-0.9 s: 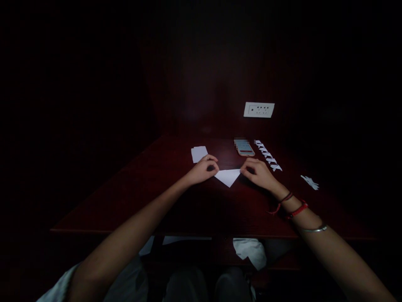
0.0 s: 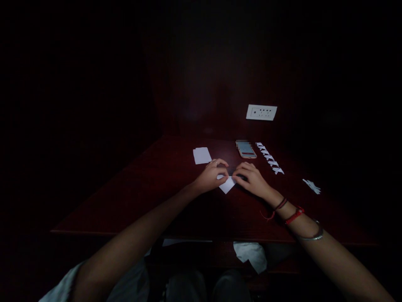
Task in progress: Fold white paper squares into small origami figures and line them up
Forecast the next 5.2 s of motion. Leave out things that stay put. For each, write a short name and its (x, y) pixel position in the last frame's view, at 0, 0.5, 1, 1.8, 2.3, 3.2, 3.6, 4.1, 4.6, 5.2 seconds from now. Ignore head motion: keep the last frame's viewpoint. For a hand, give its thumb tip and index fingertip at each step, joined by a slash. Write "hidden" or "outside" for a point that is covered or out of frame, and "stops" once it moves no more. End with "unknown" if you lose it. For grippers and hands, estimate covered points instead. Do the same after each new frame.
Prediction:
white paper being folded: (226, 185) (226, 181) (223, 185) (231, 186) (233, 186) stops
left hand: (228, 176)/(228, 178) (226, 175)/(226, 177) (224, 179)/(226, 179) (226, 190)/(232, 186) (228, 189)/(236, 188) (229, 187)/(235, 188) (229, 188)/(234, 188) (228, 188)/(234, 187) (228, 188)/(235, 187) (230, 192)/(239, 188)

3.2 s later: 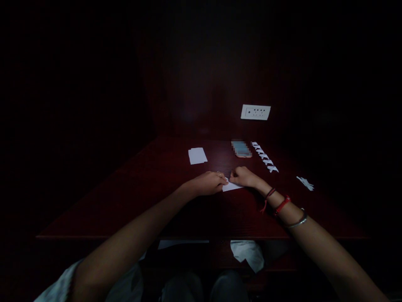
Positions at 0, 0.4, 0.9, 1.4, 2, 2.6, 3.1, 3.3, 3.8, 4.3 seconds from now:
right hand: (231, 179)/(232, 181) (229, 179)/(233, 180) (231, 177)/(233, 181) (233, 179)/(234, 182) (234, 179)/(233, 182) (235, 178)/(235, 181) (235, 181)/(236, 183) (236, 180)/(236, 182) (237, 180)/(237, 183) (239, 181)/(239, 184)

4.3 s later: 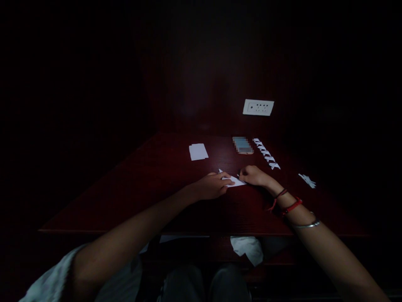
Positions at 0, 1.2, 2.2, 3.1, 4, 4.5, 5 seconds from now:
white paper being folded: (231, 180) (232, 180) (232, 178) (238, 179) (225, 178) (226, 177) (228, 172)
thin white paper strip: (239, 176) (241, 174) (248, 172) hidden hidden hidden hidden
left hand: (227, 188)/(235, 183) (227, 188)/(235, 183) (227, 189)/(237, 185) (242, 180)/(247, 171) (222, 185)/(222, 174) (221, 183)/(223, 177) (224, 171)/(225, 172)
right hand: (241, 178)/(241, 181) (244, 180)/(246, 183) (252, 176)/(254, 179) (286, 173)/(288, 175) (237, 183)/(230, 179) (235, 183)/(230, 178) (235, 169)/(234, 171)

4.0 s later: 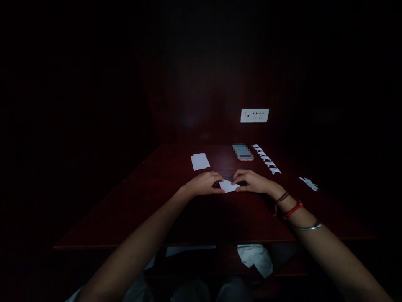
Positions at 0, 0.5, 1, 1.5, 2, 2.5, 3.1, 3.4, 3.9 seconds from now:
white paper being folded: (227, 186) (228, 185) (230, 180) (228, 180) (228, 182) (226, 177) (225, 178) (227, 178) (230, 183)
left hand: (224, 193)/(224, 182) (223, 191)/(225, 185) (225, 179)/(227, 180) (225, 174)/(227, 176) (226, 175)/(229, 176) (220, 169)/(223, 171) (218, 169)/(220, 170) (225, 172)/(226, 173) (227, 177)/(228, 178)
right hand: (239, 190)/(232, 186) (237, 191)/(232, 186) (236, 177)/(235, 179) (235, 175)/(232, 175) (233, 176)/(232, 178) (239, 175)/(237, 176) (241, 171)/(239, 170) (236, 174)/(235, 176) (234, 176)/(233, 178)

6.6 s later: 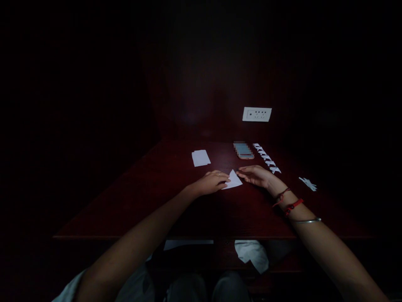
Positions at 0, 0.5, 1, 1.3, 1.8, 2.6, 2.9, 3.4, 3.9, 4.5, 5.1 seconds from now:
left hand: (227, 185)/(232, 183) (225, 183)/(234, 184) (221, 181)/(231, 182) (222, 182)/(230, 182) (222, 182)/(230, 180) (216, 183)/(231, 180) stops
right hand: (241, 170)/(239, 169) (238, 175)/(236, 172) (240, 177)/(236, 177) (238, 180)/(235, 182) (238, 182)/(235, 185) (240, 183)/(235, 186) (242, 179)/(231, 180) (240, 179)/(228, 177) (239, 179)/(228, 178) (240, 179)/(230, 178) (246, 179)/(240, 181)

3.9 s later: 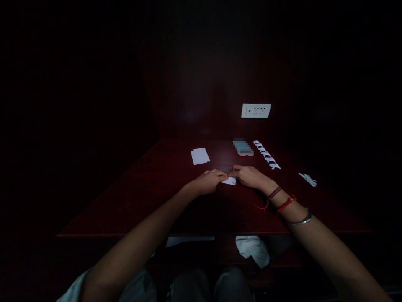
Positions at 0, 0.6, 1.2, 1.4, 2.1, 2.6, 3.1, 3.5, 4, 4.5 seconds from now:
white paper being folded: (229, 180) (229, 181) (229, 181) (229, 180) (227, 182) (227, 177) (228, 177) (221, 169) (228, 170) (227, 171)
left hand: (216, 183)/(230, 178) (215, 183)/(230, 179) (215, 183)/(230, 179) (217, 182)/(230, 179) (223, 175)/(224, 178) (226, 173)/(227, 174) (223, 172)/(225, 174) (214, 165)/(216, 167) (222, 169)/(223, 171) (225, 168)/(226, 169)
right hand: (238, 177)/(227, 176) (240, 176)/(229, 176) (246, 177)/(239, 179) (240, 174)/(234, 172) (233, 175)/(234, 176) (232, 173)/(230, 175) (236, 174)/(235, 175) (243, 168)/(241, 169) (234, 167)/(234, 166) (231, 168)/(229, 170)

